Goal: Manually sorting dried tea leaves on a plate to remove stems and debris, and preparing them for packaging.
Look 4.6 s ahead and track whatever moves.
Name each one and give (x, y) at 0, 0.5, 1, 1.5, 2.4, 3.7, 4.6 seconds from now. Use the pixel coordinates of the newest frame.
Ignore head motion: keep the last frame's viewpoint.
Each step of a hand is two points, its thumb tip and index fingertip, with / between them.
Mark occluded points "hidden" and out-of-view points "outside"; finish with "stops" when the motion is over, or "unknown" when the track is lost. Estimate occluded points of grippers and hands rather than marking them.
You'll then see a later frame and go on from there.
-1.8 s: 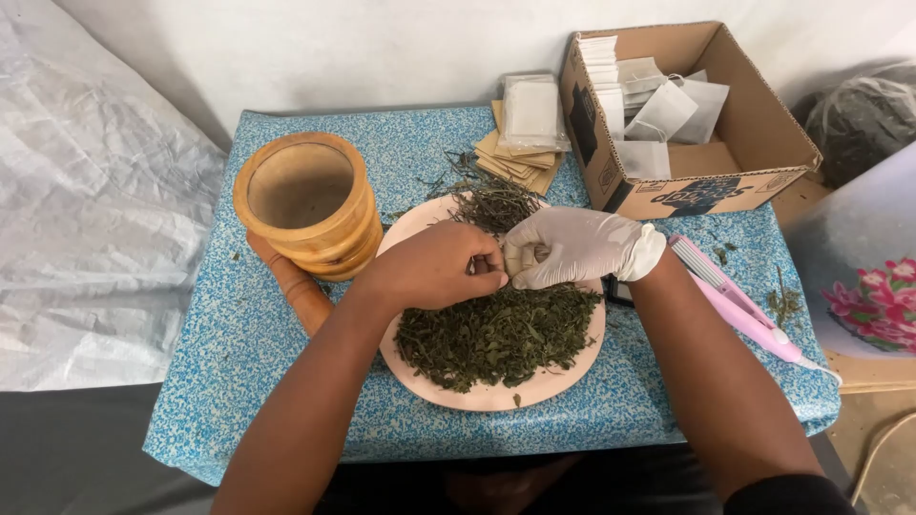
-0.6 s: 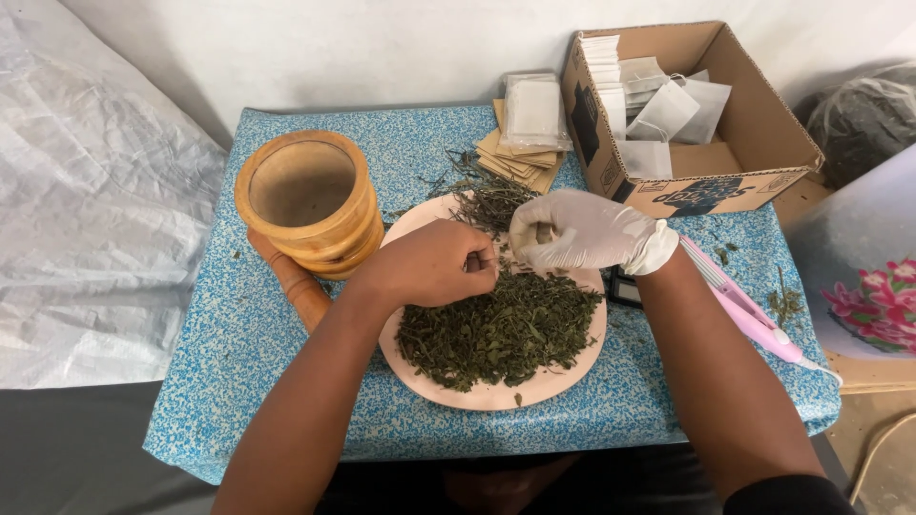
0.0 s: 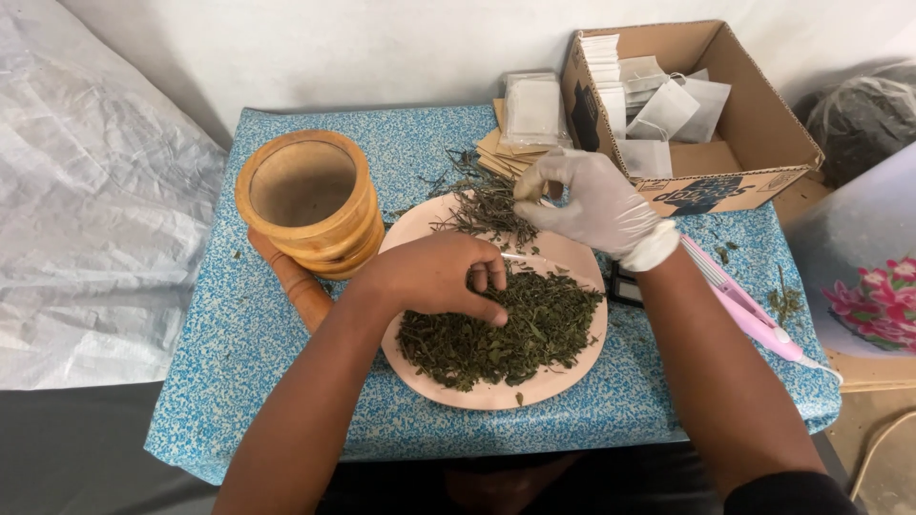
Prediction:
left hand: (504, 313)/(498, 290) (492, 327)/(491, 297) (504, 291)/(493, 301) (501, 264)/(508, 275) (510, 266)/(510, 281) (498, 262)/(489, 291) (491, 268)/(480, 293)
right hand: (516, 209)/(515, 195) (538, 307)/(534, 298) (530, 293)/(521, 287) (525, 276)/(531, 277) (505, 268)/(511, 274) (513, 272)/(519, 276) (514, 191)/(520, 180)

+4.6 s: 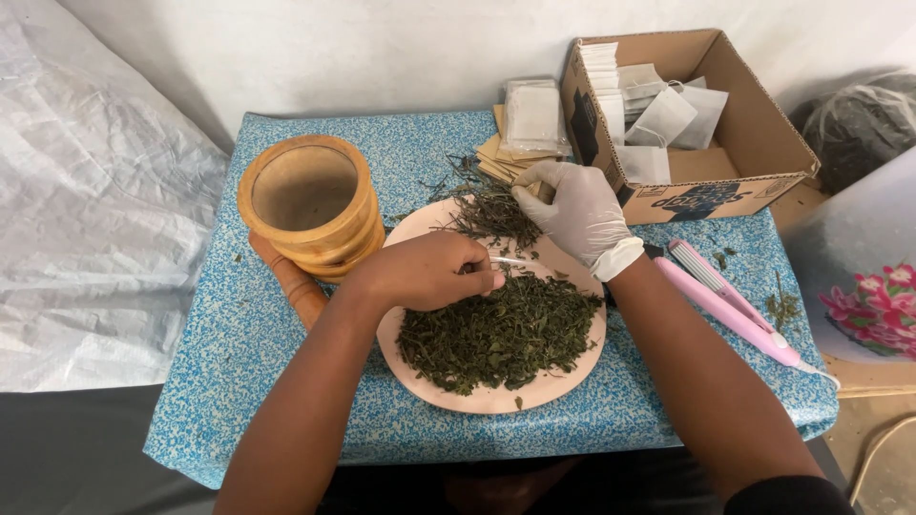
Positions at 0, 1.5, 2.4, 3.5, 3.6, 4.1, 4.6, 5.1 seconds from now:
left hand: (490, 272)/(480, 297) (486, 207)/(481, 223) (481, 263)/(485, 247) (460, 315)/(450, 298) (459, 311)/(452, 297) (487, 393)/(473, 280) (481, 347)/(478, 273) (475, 352)/(482, 283)
right hand: (514, 196)/(519, 185) (501, 197)/(501, 192) (526, 229)/(494, 206) (540, 307)/(511, 271) (532, 305)/(504, 284) (534, 345)/(512, 261) (523, 338)/(499, 283) (525, 323)/(506, 269)

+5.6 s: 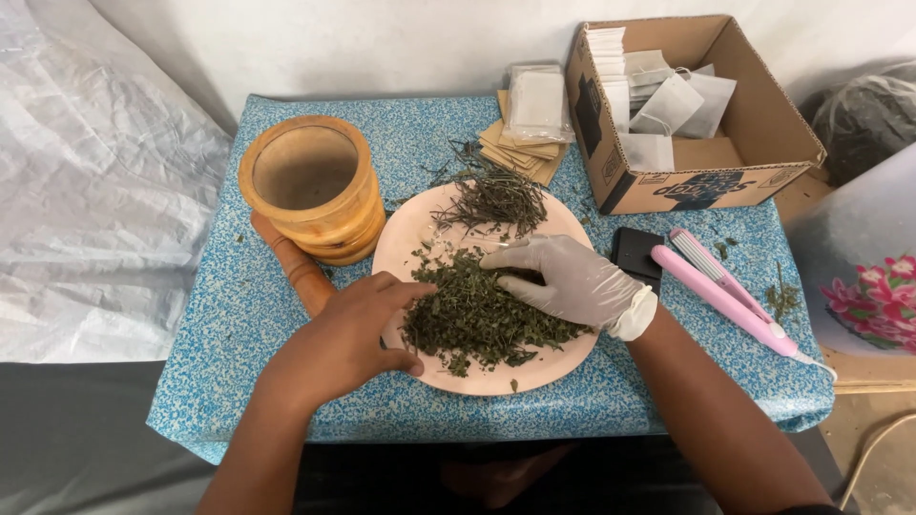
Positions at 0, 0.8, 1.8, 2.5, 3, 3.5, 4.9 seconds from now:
left hand: (421, 372)/(426, 293) (421, 332)/(434, 284) (446, 305)/(467, 274) (489, 283)/(490, 273) (487, 282)/(487, 278) (483, 277)/(486, 275) (473, 266)/(475, 263)
right hand: (499, 278)/(478, 262) (504, 270)/(482, 255) (503, 279)/(490, 272) (505, 277)/(495, 275) (511, 274)/(505, 280) (507, 271)/(501, 287) (508, 249)/(504, 250)

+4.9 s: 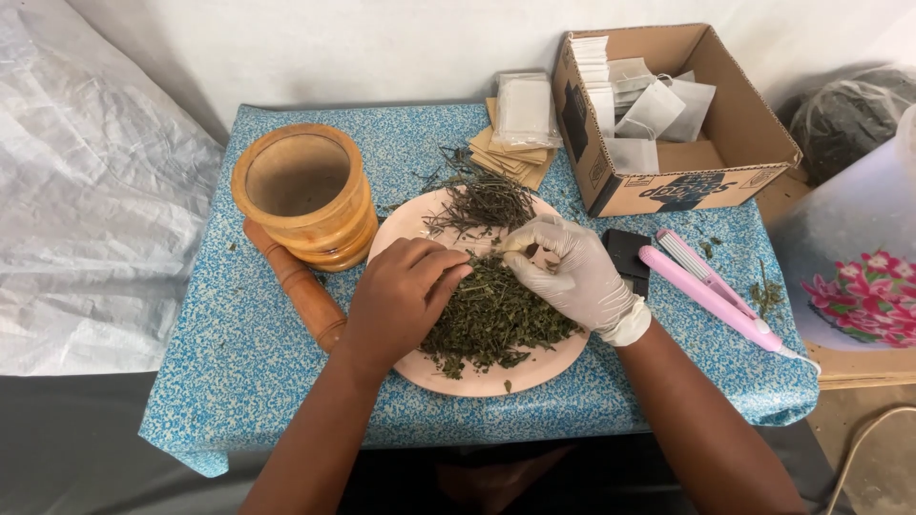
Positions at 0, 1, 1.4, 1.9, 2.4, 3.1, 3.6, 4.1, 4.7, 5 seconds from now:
left hand: (465, 267)/(467, 264) (469, 284)/(471, 286) (470, 278)/(470, 282) (469, 277)/(472, 278) (469, 277)/(469, 271) (466, 275)/(465, 268) (488, 308)/(473, 278) (484, 315)/(475, 273) (467, 296)/(473, 272) (467, 292)/(475, 272)
right hand: (500, 249)/(495, 250) (507, 187)/(508, 175) (511, 193)/(513, 179) (491, 272)/(477, 261) (489, 266)/(479, 264) (513, 225)/(506, 231) (511, 184)/(511, 175) (506, 190)/(508, 179) (500, 272)/(476, 260) (503, 272)/(481, 265)

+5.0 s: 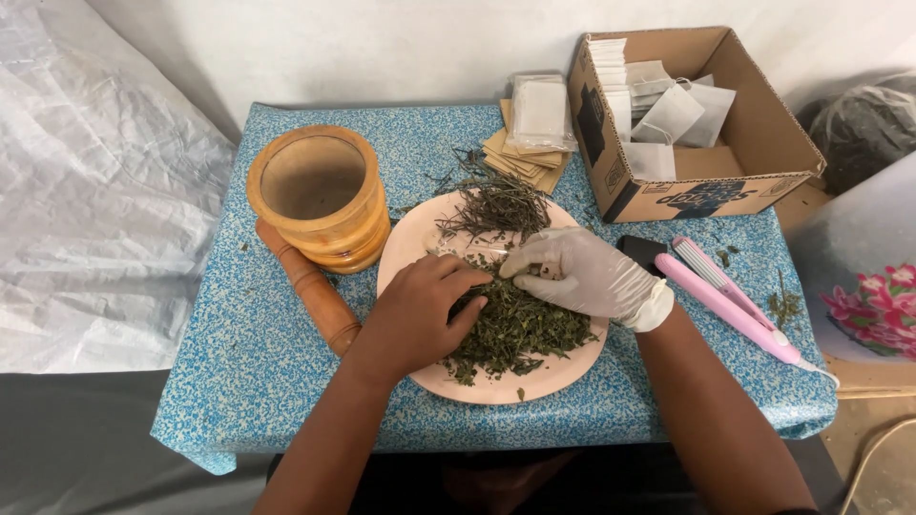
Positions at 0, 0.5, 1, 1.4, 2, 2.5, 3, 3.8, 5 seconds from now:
left hand: (482, 298)/(489, 278) (495, 310)/(492, 286) (491, 289)/(488, 284) (487, 287)/(487, 280) (481, 280)/(485, 273) (480, 282)/(482, 273) (474, 275)/(481, 268) stops
right hand: (518, 279)/(495, 271) (530, 275)/(515, 276) (519, 295)/(511, 292) (515, 287)/(505, 285) (523, 295)/(513, 287) (534, 231)/(531, 232) (530, 188)/(532, 181) (520, 195)/(528, 185) (506, 260)/(495, 234)

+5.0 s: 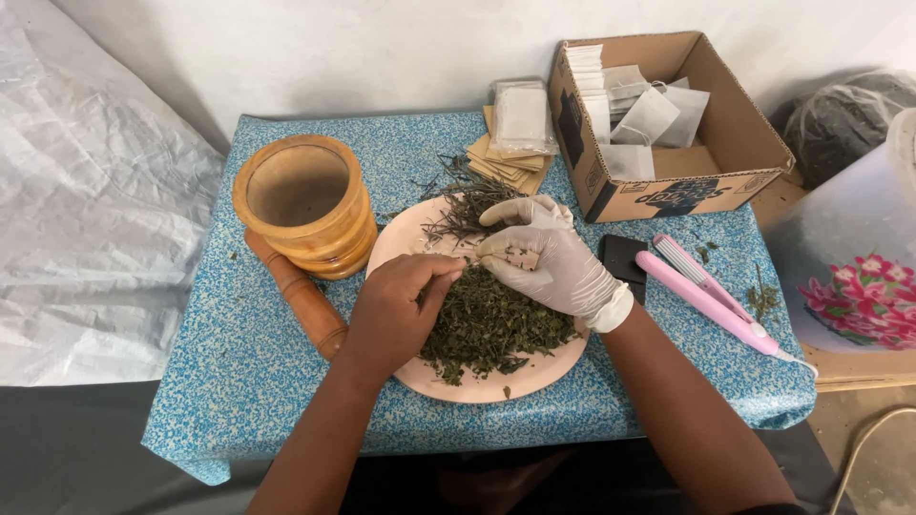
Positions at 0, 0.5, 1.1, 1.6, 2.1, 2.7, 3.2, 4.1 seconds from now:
left hand: (454, 272)/(465, 263) (453, 272)/(462, 264) (467, 285)/(455, 280) (481, 308)/(465, 287) (478, 301)/(471, 293) (472, 287)/(472, 281) (464, 282)/(467, 256) (463, 277)/(464, 270)
right hand: (486, 260)/(475, 235) (482, 259)/(471, 240) (509, 201)/(506, 195) (502, 195)/(504, 190) (503, 198)/(504, 192) (479, 293)/(460, 277) (483, 285)/(472, 280) (489, 274)/(483, 276)

